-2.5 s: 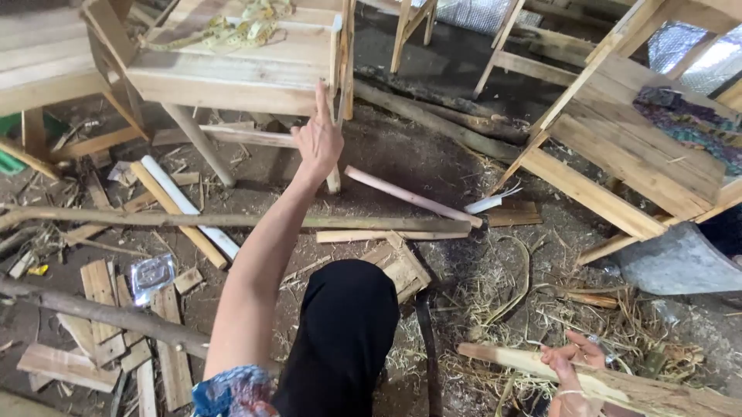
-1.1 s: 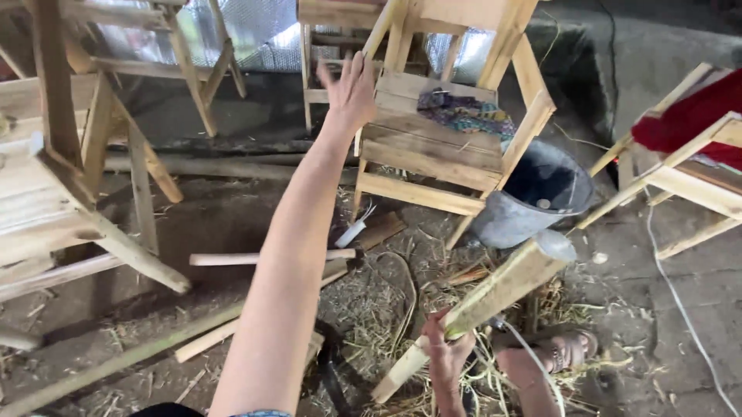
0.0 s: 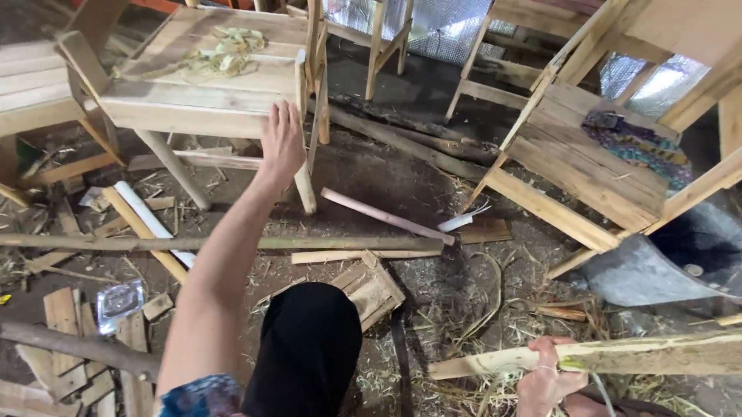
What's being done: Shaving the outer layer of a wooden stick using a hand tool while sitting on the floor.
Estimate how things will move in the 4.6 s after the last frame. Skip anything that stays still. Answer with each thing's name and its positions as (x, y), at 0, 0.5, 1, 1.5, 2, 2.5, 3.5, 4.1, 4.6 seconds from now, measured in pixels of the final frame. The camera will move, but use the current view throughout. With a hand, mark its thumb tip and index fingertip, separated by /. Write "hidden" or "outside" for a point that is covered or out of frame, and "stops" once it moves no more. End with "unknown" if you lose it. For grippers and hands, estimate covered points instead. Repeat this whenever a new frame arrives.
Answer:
thick wooden stick: (603, 357) (527, 289) (538, 272) (563, 305) (617, 352) (525, 237) outside outside outside
left hand: (291, 143)/(290, 111) (580, 296)/(611, 204) (580, 211)/(595, 175) (602, 306)/(641, 241) (606, 388)/(628, 318) (544, 316)/(548, 275) (483, 288)/(499, 269) (479, 288)/(491, 274) (475, 307)/(492, 290)
right hand: (545, 343)/(551, 340) (488, 307)/(513, 296) (527, 362)/(527, 354) (491, 353)/(506, 339) (509, 371)/(525, 361) (495, 355)/(513, 340) outside outside outside

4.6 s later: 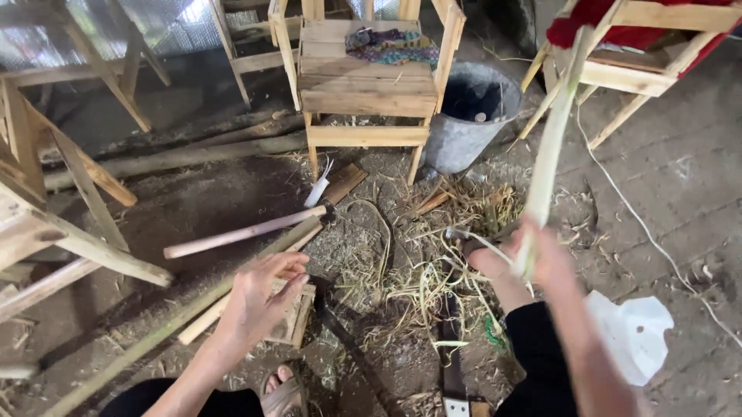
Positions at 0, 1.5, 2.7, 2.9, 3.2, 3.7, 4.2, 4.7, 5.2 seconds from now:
thick wooden stick: (551, 151) (323, 270) (338, 263) (335, 254) (334, 274) (335, 281) (342, 293) (329, 301) (343, 294)
long pale bark strip: hidden hidden hidden hidden hidden hidden (309, 259) (341, 268) (425, 221)
left hand: (306, 284)/(309, 259) (314, 294)/(298, 251) (309, 287)/(298, 271) (280, 275)/(286, 267) (310, 295)/(300, 262) (304, 277)/(300, 285) (288, 225)/(291, 239) (332, 323)/(310, 303) (348, 319)/(326, 286)
right hand: (523, 212)/(520, 220) (346, 265)/(344, 259) (326, 267)/(325, 242) (322, 264)/(324, 240) (318, 283)/(310, 266) (326, 292)/(322, 270) (325, 315)/(317, 285) (343, 278)/(330, 260) (459, 186)/(458, 176)

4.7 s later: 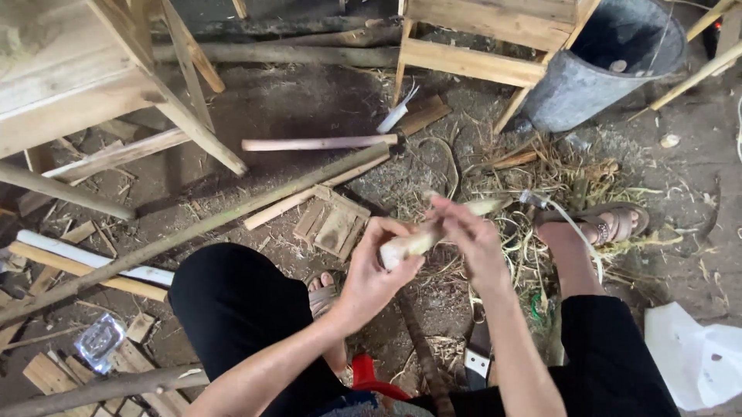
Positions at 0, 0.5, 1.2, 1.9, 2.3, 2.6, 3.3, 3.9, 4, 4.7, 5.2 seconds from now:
thick wooden stick: (427, 235) (440, 233) (426, 128) (493, 122) (433, 113) (427, 121) (418, 129) (390, 107) (386, 105) (343, 140) (331, 147)
long-handled curved billhook: (417, 342) (417, 342) (417, 342) (417, 342) (417, 342) (417, 342) (417, 342) (414, 319) (421, 318) (436, 301) (415, 269)
long pale bark strip: (434, 208) (536, 190) (451, 208) (455, 211) (447, 287) (454, 290) (474, 302) (497, 327) stops
left hand: (423, 257)/(406, 231) (436, 259)/(426, 220) (472, 112)/(451, 71) (535, 113)/(519, 70) (470, 61)/(452, 33) (454, 59)/(440, 45) (426, 40)/(398, 27) (379, 28)/outside (368, 25)/outside (355, 106)/(335, 83) (342, 126)/(334, 134)
right hand: (438, 219)/(429, 197) (598, 161)/(603, 148) (497, 245)/(496, 238) (463, 219)/(461, 237) (482, 345)/(490, 357) (490, 346)/(494, 360) (507, 310)/(532, 291) (417, 328)/(408, 325) (432, 347)/(419, 332) (414, 270)/(412, 271) (390, 245)/(389, 249)

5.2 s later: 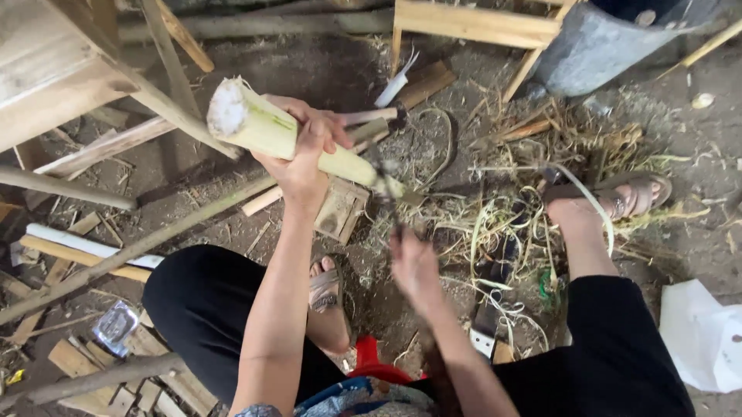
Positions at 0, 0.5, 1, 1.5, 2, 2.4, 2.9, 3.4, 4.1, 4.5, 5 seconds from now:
thick wooden stick: (307, 145) (319, 170) (302, 147) (323, 151) (333, 162) (349, 151) (311, 39) (267, 92) (169, 118) (225, 119) (223, 118)
long-handled curved billhook: (412, 272) (426, 299) (419, 296) (415, 287) (409, 275) (424, 289) (443, 318) (424, 324) stops
curled bunch of bark shavings: hidden hidden hidden hidden (443, 217) (443, 217) (480, 192) (468, 196) (577, 256) hidden hidden
left hand: (318, 120)/(311, 129) (343, 142)/(326, 156) (312, 114)/(300, 117) (348, 143)/(322, 117) (347, 136)/(327, 135) (403, 149)/(389, 146) (386, 83)/(377, 94) (306, 70)/(293, 78) (60, 24)/(103, 31) (178, 39)/(199, 57) (146, 39)/(185, 67)
right hand: (388, 240)/(389, 243) (408, 249)/(407, 256) (395, 249)/(398, 254) (397, 245)/(395, 243) (404, 241)/(397, 240) (412, 244)/(414, 252) (432, 293)/(442, 282) (404, 220)/(453, 181) (548, 244)/(553, 249) (417, 235)/(444, 176) (410, 206)/(415, 189)

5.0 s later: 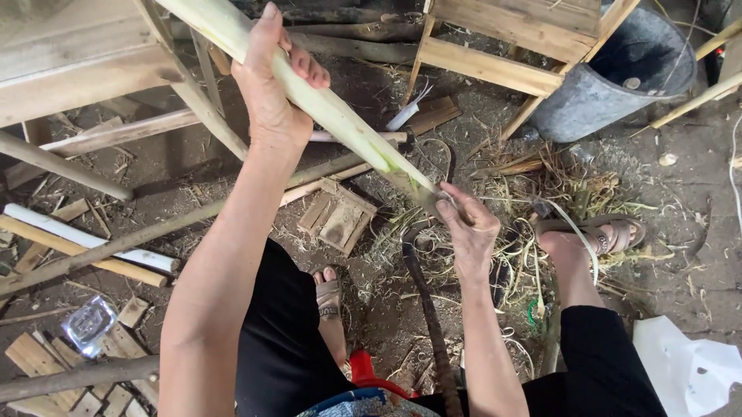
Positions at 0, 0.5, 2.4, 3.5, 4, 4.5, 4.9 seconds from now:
thick wooden stick: (311, 98) (315, 99) (266, 179) (282, 173) (288, 172) (293, 161) (350, 130)
long-handled curved billhook: (430, 315) (430, 315) (407, 307) (408, 305) (405, 299) (415, 291) (444, 317)
left hand: (272, 20)/(285, 49) (276, 13)/(283, 42) (283, 147)/(276, 154) (318, 150)/(303, 161) (324, 155)/(304, 159) (337, 148)/(318, 155) (386, 139)/(376, 118)
right hand: (438, 203)/(443, 188) (520, 211)/(520, 222) (381, 258)/(386, 272) (373, 259)/(386, 264) (374, 258)/(384, 269) (382, 249)/(396, 257) (423, 278)/(442, 266)

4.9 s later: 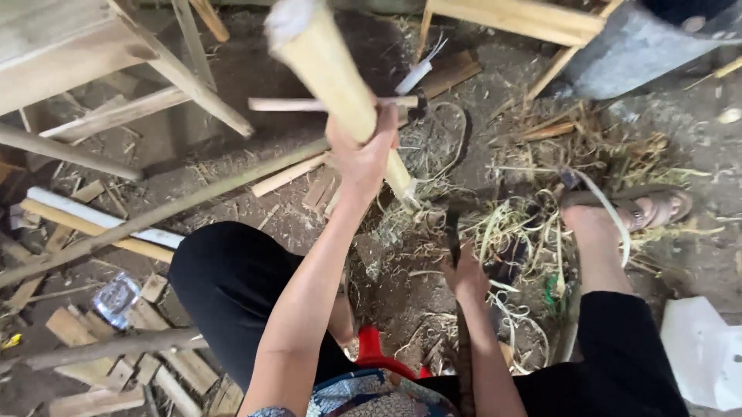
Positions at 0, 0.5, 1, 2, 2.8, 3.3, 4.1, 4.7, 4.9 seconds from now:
thick wooden stick: (348, 102) (417, 115) (375, 100) (444, 129) (425, 111) (410, 97) (400, 88) (362, 67) (402, 64)
left hand: (390, 111)/(377, 87) (447, 139)/(439, 128) (415, 113)/(410, 105) (465, 154)/(465, 130) (453, 149)/(441, 143) (439, 123)/(430, 115) outside (395, 9)/(405, 15) (456, 84)/(446, 96)
right hand: (441, 258)/(462, 245) (423, 198)/(427, 209) (439, 253)/(432, 262) (424, 211)/(427, 220) (426, 208)/(426, 226) (429, 318)/(434, 323) (422, 280)/(418, 296) (508, 160)/(447, 152) (443, 134)/(427, 166)

